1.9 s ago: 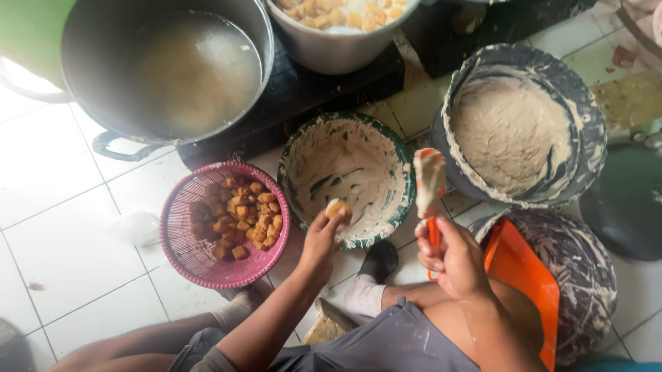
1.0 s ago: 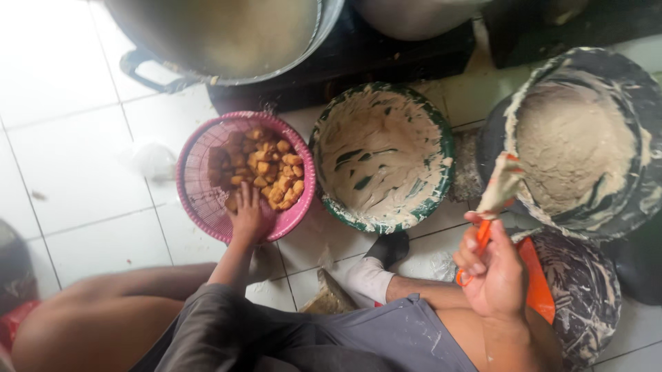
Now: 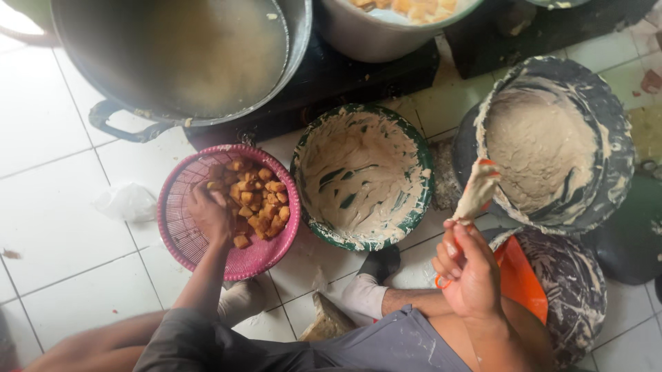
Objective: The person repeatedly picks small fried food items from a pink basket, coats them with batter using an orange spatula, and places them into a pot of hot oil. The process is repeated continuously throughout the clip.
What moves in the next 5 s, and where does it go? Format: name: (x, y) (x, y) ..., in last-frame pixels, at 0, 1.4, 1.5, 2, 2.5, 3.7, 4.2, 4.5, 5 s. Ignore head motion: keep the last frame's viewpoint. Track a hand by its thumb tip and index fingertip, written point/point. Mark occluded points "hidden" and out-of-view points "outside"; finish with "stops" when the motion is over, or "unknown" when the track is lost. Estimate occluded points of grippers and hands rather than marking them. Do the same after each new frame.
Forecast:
orange spatula: (468, 212) (433, 243) (436, 245) (444, 244) (427, 251) (451, 214) (389, 194) (363, 207) (316, 213)
fried tofu piece: hidden (419, 266) (418, 261) (404, 235) (368, 204) hidden hidden hidden hidden
left hand: (213, 184)/(204, 175) (421, 267)/(423, 228) (421, 274)/(420, 226) (419, 255)/(407, 222) (363, 212)/(360, 195) (279, 173)/(280, 160) (327, 242)/(323, 249) (324, 234)/(318, 234) (322, 236)/(322, 241)
right hand: (463, 229)/(449, 229) (445, 262)/(429, 264) (450, 264)/(435, 263) (447, 265)/(447, 258) (437, 267)/(437, 258) (448, 237)/(429, 232) (394, 198)/(395, 191) (359, 220)/(361, 220) (318, 220)/(310, 211)

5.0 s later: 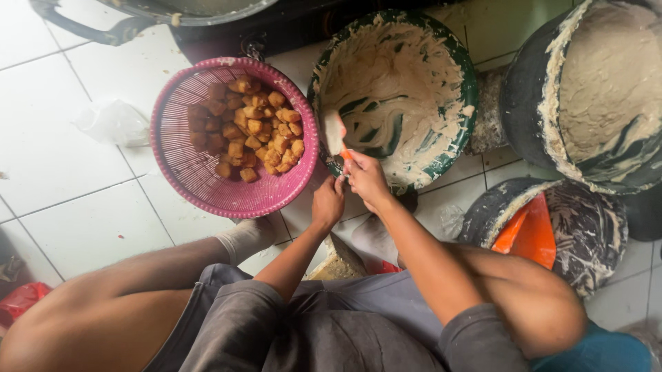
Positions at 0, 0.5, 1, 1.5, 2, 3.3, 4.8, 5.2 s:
orange spatula: (340, 147) (451, 132) (494, 160) (502, 177) (512, 181) (474, 207) (426, 131) (359, 128)
fried tofu piece: hidden hidden hidden (456, 198) (443, 191) (435, 158) hidden hidden
left hand: (344, 172)/(342, 178) (278, 150)/(272, 133) (282, 143)/(278, 132) (451, 197)/(452, 188) (449, 188)/(447, 187) (427, 171)/(443, 145) (326, 160)/(325, 164) (346, 169)/(335, 168)
right hand: (341, 155)/(332, 144) (460, 154)/(449, 149) (494, 186)/(480, 182) (470, 207)/(472, 202) (480, 206)/(477, 206) (491, 228)/(498, 215) (438, 145)/(431, 134) (366, 137)/(349, 113)

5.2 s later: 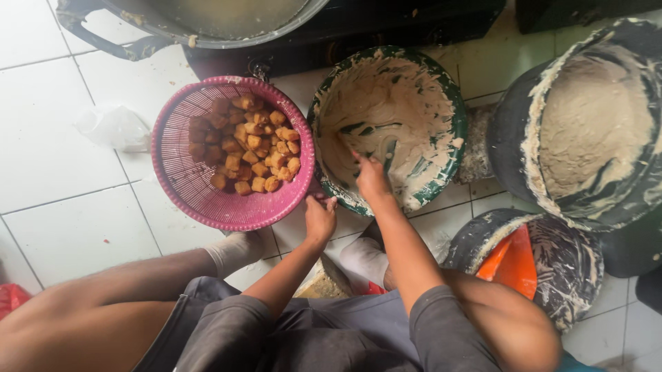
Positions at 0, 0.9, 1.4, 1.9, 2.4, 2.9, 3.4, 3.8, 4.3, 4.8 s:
orange spatula: (352, 151) (465, 188) (477, 192) (458, 201) (476, 201) (471, 201) (463, 206) (485, 215) (446, 222) (511, 207)
fried tofu piece: hidden hidden hidden (404, 201) (422, 229) (403, 174) (448, 216) (433, 188) (407, 194) (374, 180)
left hand: (337, 189)/(326, 187) (285, 162)/(267, 148) (276, 182)/(277, 172) (408, 202)/(413, 178) (424, 235)/(424, 232) (411, 170)/(400, 174) (455, 236)/(460, 174) (444, 215)/(450, 173) (417, 200)/(427, 188) (396, 182)/(385, 161)
right hand: (358, 160)/(343, 136) (473, 205)/(455, 200) (471, 211)/(465, 204) (420, 233)/(428, 224) (449, 226)/(443, 223) (476, 221)/(443, 220) (479, 231)/(460, 221) (492, 239)/(505, 230) (462, 249)/(463, 235) (521, 226)/(484, 233)

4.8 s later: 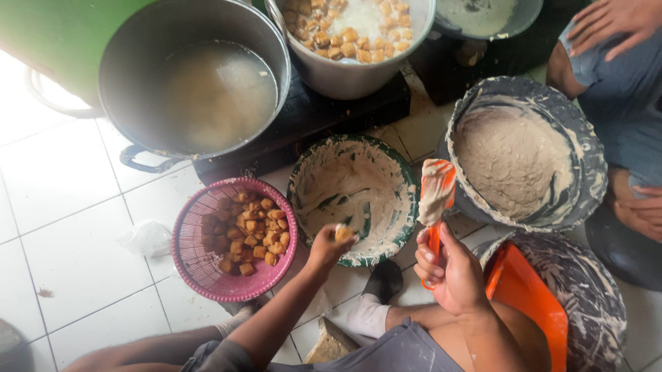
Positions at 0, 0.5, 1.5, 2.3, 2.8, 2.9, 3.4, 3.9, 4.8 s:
orange spatula: (434, 215) (431, 217) (413, 215) (405, 225) (417, 221) (421, 219) (408, 225) (385, 231) (377, 245)
fried tofu piece: hidden hidden hidden hidden (382, 251) (380, 254) (358, 227) (361, 234) (332, 225)
left hand: (361, 229)/(350, 217) (292, 180)/(265, 153) (266, 246)/(263, 237) (227, 217)/(223, 216) (382, 260)/(378, 240) (377, 259)/(376, 239) (362, 229)/(364, 232) (364, 242)/(370, 217) (329, 233)/(330, 215)
right hand: (448, 228)/(425, 241) (445, 227)/(422, 242) (425, 225)/(405, 238) (411, 238)/(395, 252) (386, 254)/(394, 248) (391, 251)/(396, 248) (408, 244)/(389, 251) (396, 245)/(390, 248) (388, 256)/(393, 249)

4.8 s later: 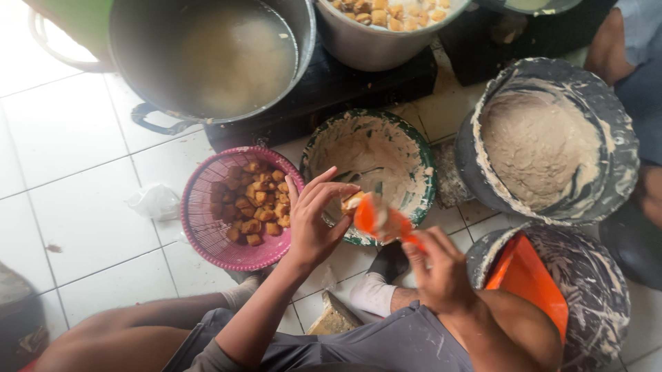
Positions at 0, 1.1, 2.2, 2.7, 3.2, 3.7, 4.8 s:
orange spatula: (396, 227) (399, 206) (342, 204) (411, 195) (422, 198) (410, 210) (418, 210)
fried tofu piece: hidden hidden hidden (384, 223) (395, 231) (372, 196) (361, 195)
left hand: (348, 211)/(351, 193) (254, 211)/(237, 197) (259, 226)/(252, 227) (377, 231)/(376, 217) (387, 250)/(385, 241) (369, 194)/(373, 195) (368, 204)/(362, 188)
right hand: (407, 239)/(411, 233) (407, 221)/(400, 210) (345, 213)/(339, 206) (391, 234)/(398, 221) (410, 227)/(407, 228) (421, 221)/(399, 238) (433, 222)/(439, 215)

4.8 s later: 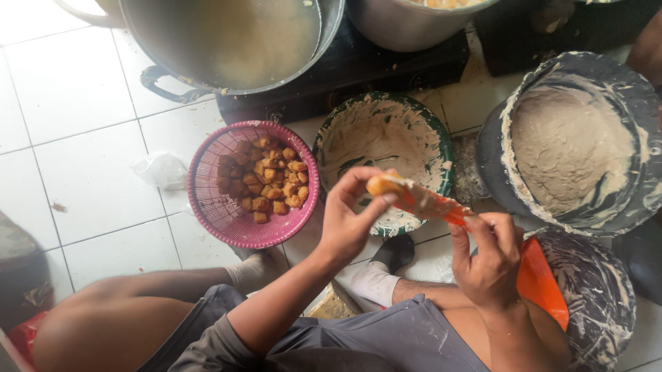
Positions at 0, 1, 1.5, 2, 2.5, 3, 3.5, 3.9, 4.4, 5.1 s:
orange spatula: (440, 208) (472, 194) (388, 176) (336, 185) (397, 166) (457, 188) (455, 198) (428, 197) (439, 201) (428, 194)
fried tofu piece: hidden hidden hidden hidden hidden (425, 215) (402, 212) (405, 191) (395, 190) (384, 180)
left hand: (389, 198)/(384, 179) (259, 140)/(254, 134) (268, 216)/(253, 197) (259, 210)/(257, 213) (306, 196)/(319, 165) (411, 234)/(435, 223) (406, 205)/(409, 210) (403, 198)/(415, 178) (402, 209)/(400, 179) (384, 190)/(383, 168)
right hand: (455, 223)/(462, 216) (477, 212)/(454, 213) (396, 192)/(393, 179) (331, 181)/(326, 168) (394, 179)/(395, 182) (438, 221)/(438, 211) (426, 229)/(430, 219) (444, 223)/(429, 216) (449, 220)/(458, 209) (443, 215)/(429, 211)

